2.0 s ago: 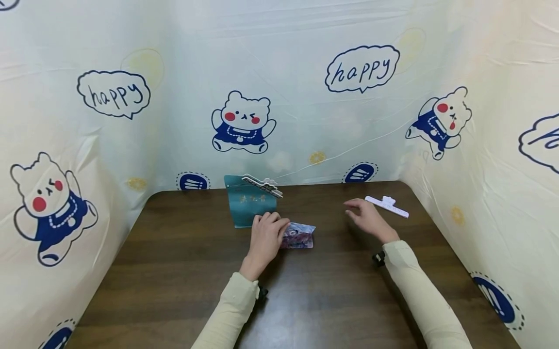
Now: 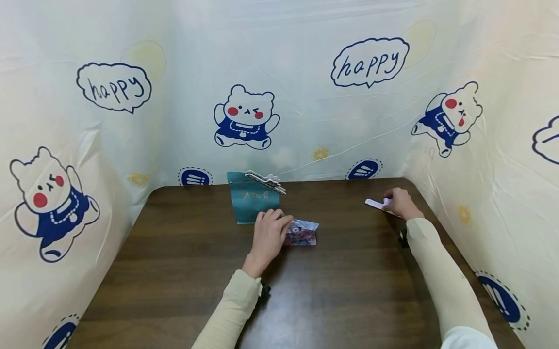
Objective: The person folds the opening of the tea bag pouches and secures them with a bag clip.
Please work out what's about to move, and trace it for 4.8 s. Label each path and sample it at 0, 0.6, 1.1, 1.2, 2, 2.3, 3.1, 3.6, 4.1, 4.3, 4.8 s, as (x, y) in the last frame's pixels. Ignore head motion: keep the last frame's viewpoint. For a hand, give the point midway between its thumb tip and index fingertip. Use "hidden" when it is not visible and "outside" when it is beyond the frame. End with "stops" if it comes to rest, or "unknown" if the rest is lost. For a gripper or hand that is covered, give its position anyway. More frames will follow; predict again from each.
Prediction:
lavender bag clip: (386, 207) (381, 207) (360, 206) (355, 208) (330, 216) (324, 219) (322, 224) (322, 225) (322, 225) (319, 225) (312, 223)
right hand: (376, 203) (371, 200) (352, 199) (347, 201) (326, 213) (322, 218) (318, 222) (319, 223) (318, 225) (316, 225) (309, 223)

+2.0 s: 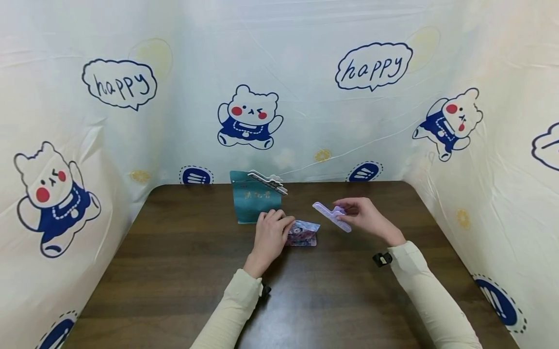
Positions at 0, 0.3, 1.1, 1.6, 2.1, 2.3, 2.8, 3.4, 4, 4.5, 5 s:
lavender bag clip: (333, 216) (328, 219) (325, 224) (325, 225) (325, 225) (322, 225) (316, 223) (315, 222) (311, 220) stops
right hand: (328, 214) (324, 218) (320, 223) (320, 224) (320, 226) (317, 225) (311, 224) (310, 222) (306, 219) (303, 220) (301, 221)

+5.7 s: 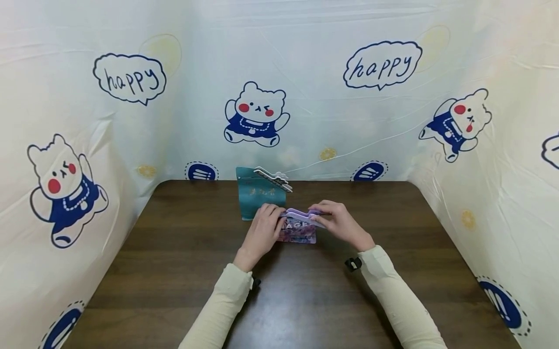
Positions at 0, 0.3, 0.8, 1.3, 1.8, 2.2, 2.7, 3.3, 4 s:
purple patterned tea pouch: (298, 229) (298, 229) (297, 228) (296, 229) (296, 228) (300, 229) (311, 233) (325, 219) hidden
lavender bag clip: (307, 217) (306, 217) (301, 216) (298, 214) (298, 214) (299, 214) (309, 216) (326, 200) hidden
left hand: (278, 215) (278, 214) (276, 214) (275, 215) (276, 215) (281, 216) (292, 218) (308, 201) unknown
right hand: (302, 216) (301, 217) (297, 215) (294, 213) (294, 214) (289, 217) (300, 219) (317, 204) unknown

